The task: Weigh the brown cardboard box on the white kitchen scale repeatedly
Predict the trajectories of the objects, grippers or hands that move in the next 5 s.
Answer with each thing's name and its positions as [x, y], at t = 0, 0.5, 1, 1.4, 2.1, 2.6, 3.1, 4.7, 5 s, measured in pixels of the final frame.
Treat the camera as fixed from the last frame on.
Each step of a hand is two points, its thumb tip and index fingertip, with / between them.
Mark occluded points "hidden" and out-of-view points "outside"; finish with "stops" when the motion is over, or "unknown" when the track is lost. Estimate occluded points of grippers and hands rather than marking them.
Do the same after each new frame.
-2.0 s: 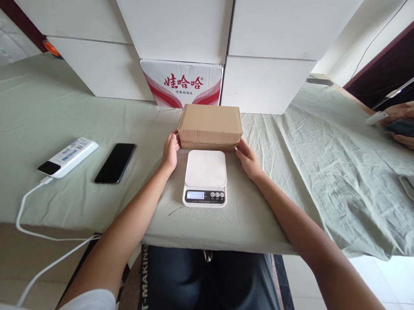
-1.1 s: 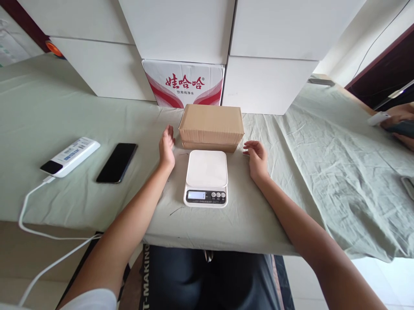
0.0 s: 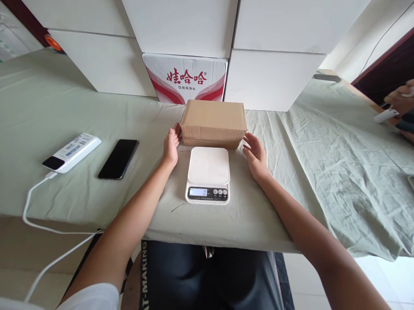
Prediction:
brown cardboard box: [213, 123] [214, 114] [214, 145] stops
left hand: [169, 125]/[181, 123] [165, 125]/[178, 124] [166, 127]/[162, 146] [166, 129]/[162, 148] [164, 129]/[163, 143] stops
right hand: [242, 147]/[244, 134] [249, 148]/[245, 133] [257, 152]/[255, 158] [257, 154]/[256, 161] [261, 142]/[267, 158] [253, 149]/[262, 163] [253, 148]/[263, 162] [248, 152]/[256, 162] [248, 154]/[256, 162]

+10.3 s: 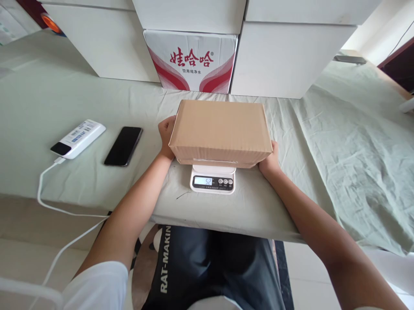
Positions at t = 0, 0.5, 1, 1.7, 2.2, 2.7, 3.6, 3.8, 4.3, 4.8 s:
brown cardboard box: [221, 133] [221, 133] [225, 107] [221, 109] [220, 109] [221, 109] [222, 134] stops
left hand: [179, 120]/[169, 133] [177, 122]/[171, 134] [170, 111]/[179, 115] [181, 114]/[187, 122] [177, 113]/[182, 110] [181, 114]/[192, 117] [172, 119]/[168, 137] [173, 116]/[168, 137] [173, 117]/[169, 138] [166, 109]/[163, 132]
right hand: [251, 139]/[259, 153] [255, 137]/[265, 153] [272, 145]/[259, 124] [251, 133]/[243, 118] [254, 132]/[255, 116] [252, 132]/[247, 118] [263, 138]/[261, 151] [262, 139]/[260, 150] [266, 141]/[263, 151] unknown

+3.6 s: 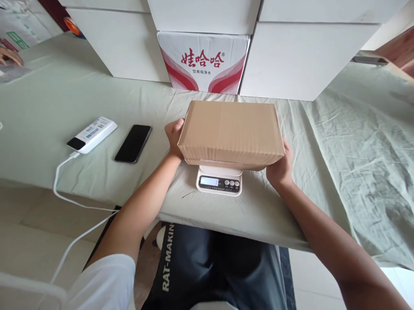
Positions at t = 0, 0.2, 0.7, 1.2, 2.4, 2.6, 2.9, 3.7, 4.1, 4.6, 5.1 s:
brown cardboard box: [231, 134] [232, 134] [233, 134] [233, 135] [233, 135] [233, 135] [233, 135] [237, 125] [237, 97] [231, 111] [231, 111]
left hand: [182, 118]/[177, 136] [183, 115]/[177, 136] [183, 116]/[177, 136] [176, 108]/[172, 131] [183, 111]/[174, 132] [184, 112]/[175, 132] [182, 113]/[175, 132] [188, 112]/[184, 130] [185, 114]/[198, 118] unknown

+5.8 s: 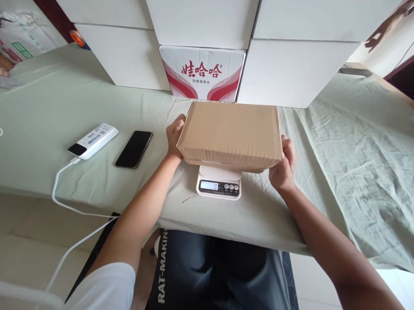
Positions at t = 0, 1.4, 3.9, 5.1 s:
brown cardboard box: [231, 136] [231, 142] [230, 118] [231, 112]
right hand: [278, 150]/[269, 152] [272, 140]/[277, 159] unknown

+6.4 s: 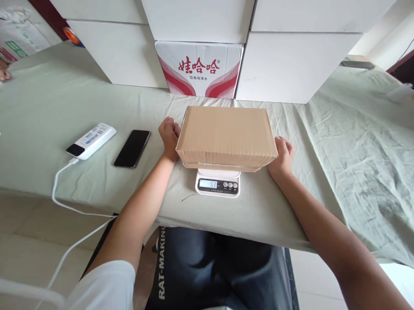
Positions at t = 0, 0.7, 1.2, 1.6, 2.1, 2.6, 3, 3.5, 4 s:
brown cardboard box: [226, 138] [226, 138] [226, 138] [226, 138] [226, 138] [228, 117] [231, 112] [227, 115] [227, 115]
left hand: [172, 119]/[168, 129] [188, 120]/[177, 134] stops
right hand: [274, 130]/[281, 152] [267, 144]/[271, 159] [266, 145]/[270, 160] [267, 143]/[272, 159] [265, 145]/[275, 161] [274, 143]/[264, 138] [265, 134]/[255, 117] [256, 137]/[252, 119] [256, 137]/[253, 118]

